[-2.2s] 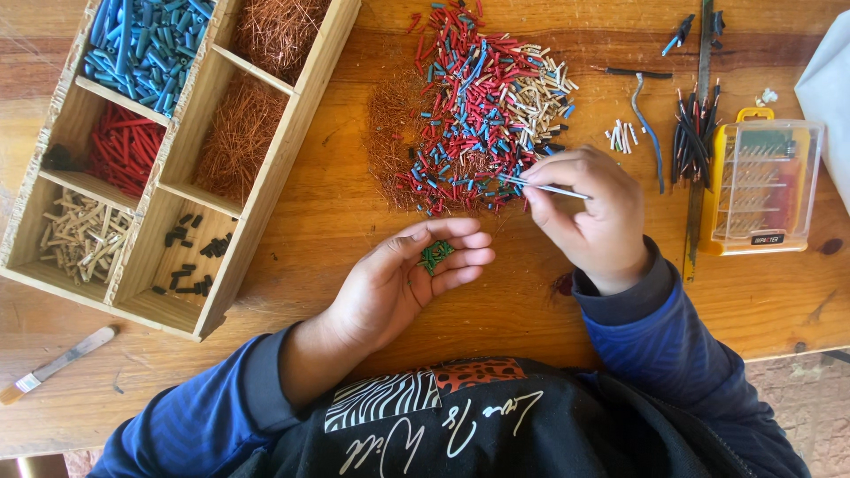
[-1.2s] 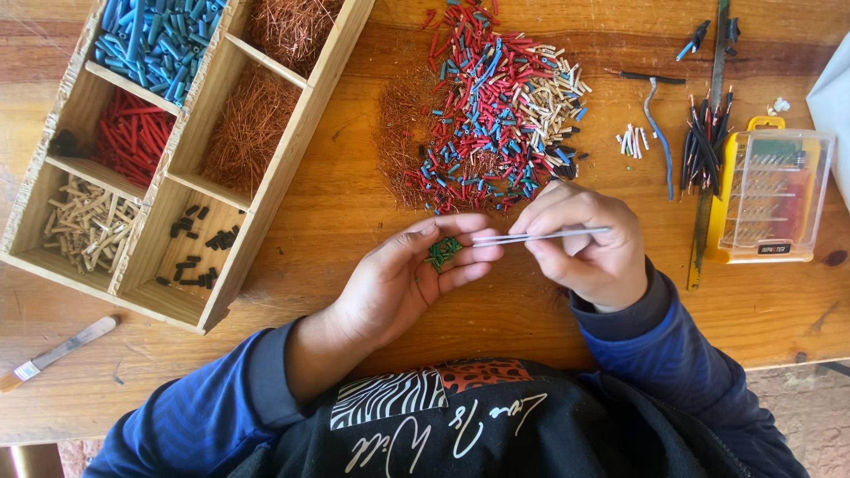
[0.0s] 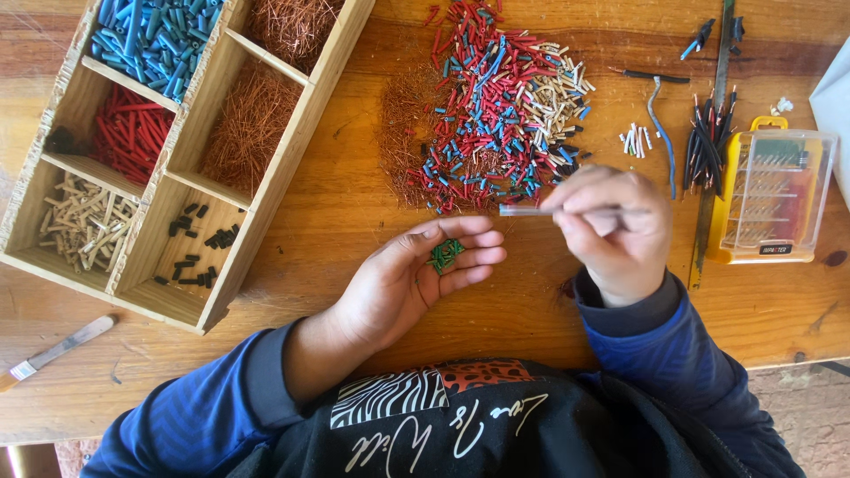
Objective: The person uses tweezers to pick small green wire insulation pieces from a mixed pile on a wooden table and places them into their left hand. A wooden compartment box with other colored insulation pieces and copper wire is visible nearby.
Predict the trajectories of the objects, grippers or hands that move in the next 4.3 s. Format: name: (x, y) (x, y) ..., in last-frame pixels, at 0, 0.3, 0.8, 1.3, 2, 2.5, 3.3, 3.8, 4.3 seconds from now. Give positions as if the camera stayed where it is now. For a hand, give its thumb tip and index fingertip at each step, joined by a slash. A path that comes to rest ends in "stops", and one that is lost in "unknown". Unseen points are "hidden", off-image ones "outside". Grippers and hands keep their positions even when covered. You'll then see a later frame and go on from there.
metal tweezers: (568, 211) (582, 203) (554, 189) (536, 200) (549, 166) (549, 164) (530, 237) (533, 189) (533, 186)
left hand: (435, 234)/(486, 225) (434, 232)/(485, 223) (439, 232)/(489, 231) (442, 234)/(492, 235) (451, 243)/(498, 250) (451, 243)/(497, 250) (431, 227)/(482, 217) (449, 241)/(500, 246) (449, 242)/(500, 246)
right hand: (556, 212)/(568, 209) (567, 198)/(577, 197) (539, 179)/(543, 181) (526, 194)/(526, 191) (541, 162)/(537, 160) (534, 160)/(532, 155) (516, 235)/(521, 234) (516, 186)/(521, 185) (519, 184)/(523, 184)

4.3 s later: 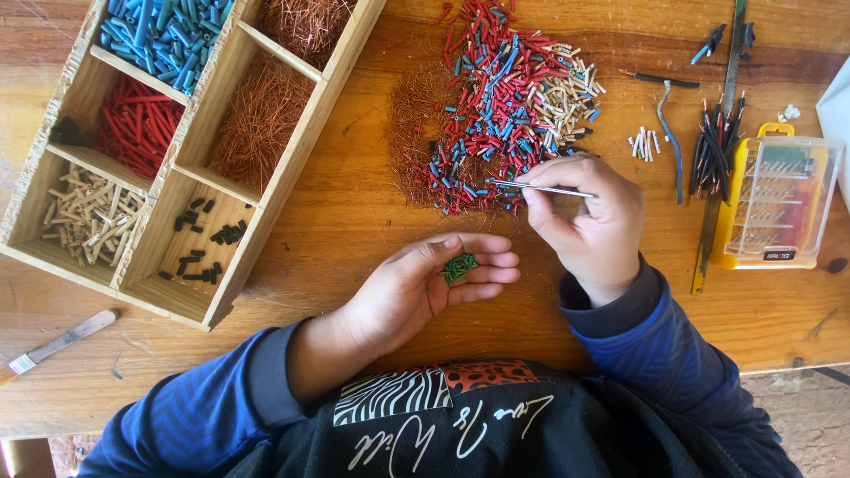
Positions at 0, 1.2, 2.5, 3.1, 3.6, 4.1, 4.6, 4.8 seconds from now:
metal tweezers: (543, 187) (565, 176) (573, 176) (567, 179) (580, 215) (583, 194) (563, 190) (568, 189)
left hand: (458, 241)/(508, 246) (440, 236)/(494, 228) (438, 234)/(492, 226) (439, 233)/(491, 228) (438, 231)/(491, 218) (441, 232)/(492, 229) (450, 237)/(500, 240) (448, 237)/(499, 240)
right hand: (529, 185)/(533, 185) (549, 174)/(552, 169) (555, 170)/(560, 171) (549, 171)/(551, 173) (566, 212)/(578, 209) (564, 187)/(570, 187) (546, 185)/(548, 185) (547, 182)/(550, 185)

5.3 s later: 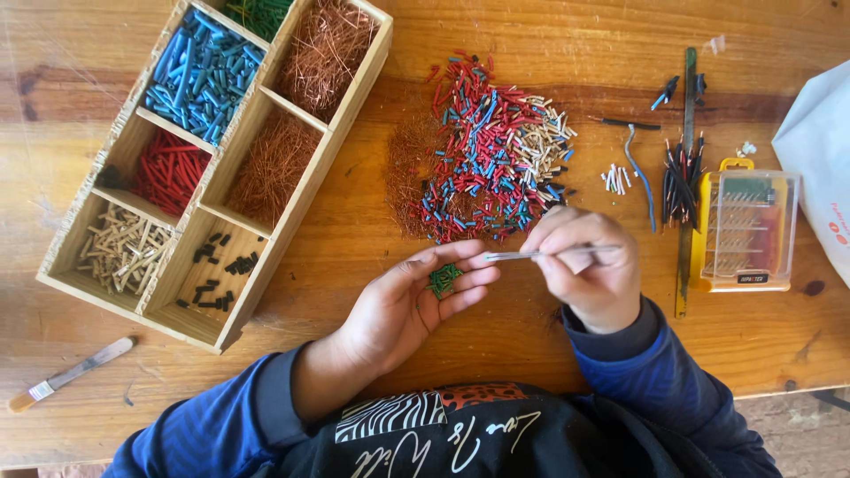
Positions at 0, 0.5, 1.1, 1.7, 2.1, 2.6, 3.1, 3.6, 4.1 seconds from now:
metal tweezers: (551, 252) (559, 222) (545, 218) (542, 225) (535, 267) (542, 229) (543, 256) (552, 213) (548, 220)
right hand: (536, 252)/(547, 250) (550, 218)/(552, 217) (529, 210)/(537, 212) (523, 214)/(531, 215) (518, 268)/(523, 263) (526, 224)/(528, 225) (524, 251)/(535, 253) (537, 205)/(539, 205) (526, 209)/(524, 207)

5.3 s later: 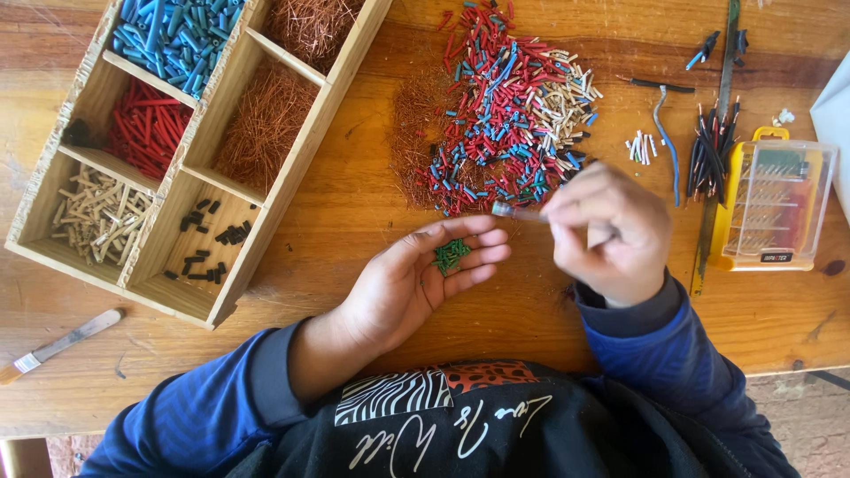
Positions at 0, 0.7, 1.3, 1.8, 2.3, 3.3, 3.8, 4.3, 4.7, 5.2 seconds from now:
metal tweezers: (558, 219) (556, 184) (561, 183) (557, 183) (563, 187) (596, 207) (573, 180) (575, 198) (577, 213) (582, 206)
right hand: (549, 208)/(555, 220) (555, 181)/(548, 178) (559, 180)/(551, 178) (557, 182)/(549, 180) (555, 185)/(546, 182) (571, 199)/(569, 200) (575, 180)/(566, 175) (569, 197)/(569, 199) (572, 208)/(568, 212) (583, 203)/(576, 204)

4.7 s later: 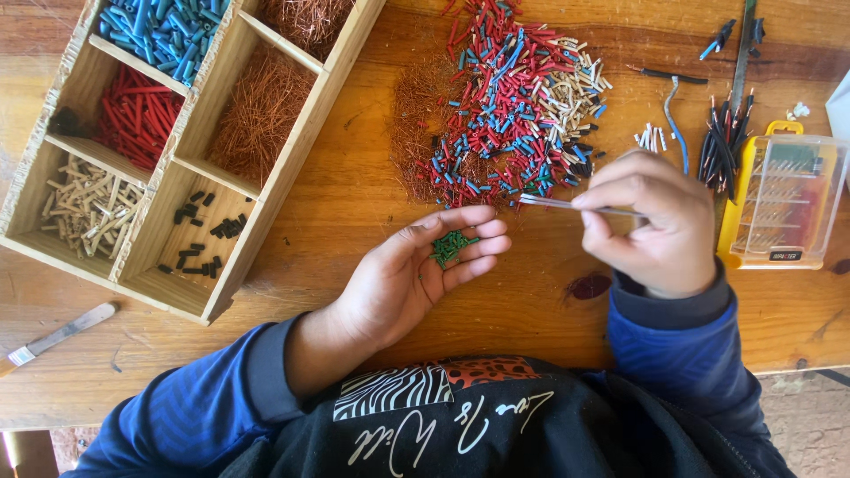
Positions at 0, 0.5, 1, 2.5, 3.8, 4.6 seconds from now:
metal tweezers: (584, 207) (589, 200) (597, 203) (586, 200) (565, 229) (575, 182)
left hand: (436, 224)/(489, 212) (440, 227)/(493, 224) (440, 228)/(493, 224) stops
right hand: (579, 202)/(575, 206) (591, 197)/(583, 198) (596, 197)/(591, 202) (590, 198)/(582, 196) (564, 226)/(564, 225) (578, 178)/(568, 176)

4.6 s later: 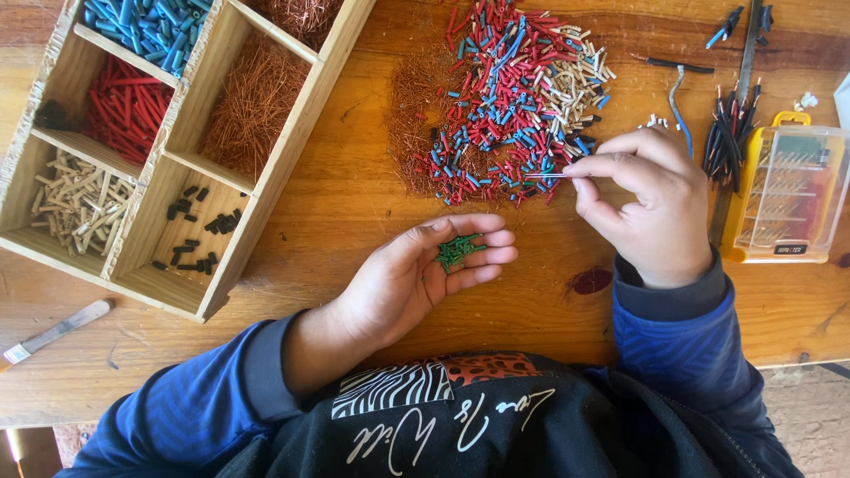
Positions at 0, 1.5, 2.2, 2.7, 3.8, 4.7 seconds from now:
metal tweezers: (578, 175) (590, 181) (599, 190) (551, 231) (596, 222) (616, 179)
bunch of green insulation pieces: (457, 250) (457, 248) (456, 250) (461, 250) (482, 234) (482, 239)
left hand: (443, 224)/(499, 222) (444, 224)/(497, 221) (443, 224)/(497, 223) (450, 227)/(501, 221) (470, 210)/(523, 199) (466, 214)/(517, 211)
right hand: (580, 171)/(570, 169) (601, 177)/(585, 172) (602, 181)/(598, 183) (558, 219)/(554, 217) (607, 207)/(604, 206) (624, 175)/(617, 170)

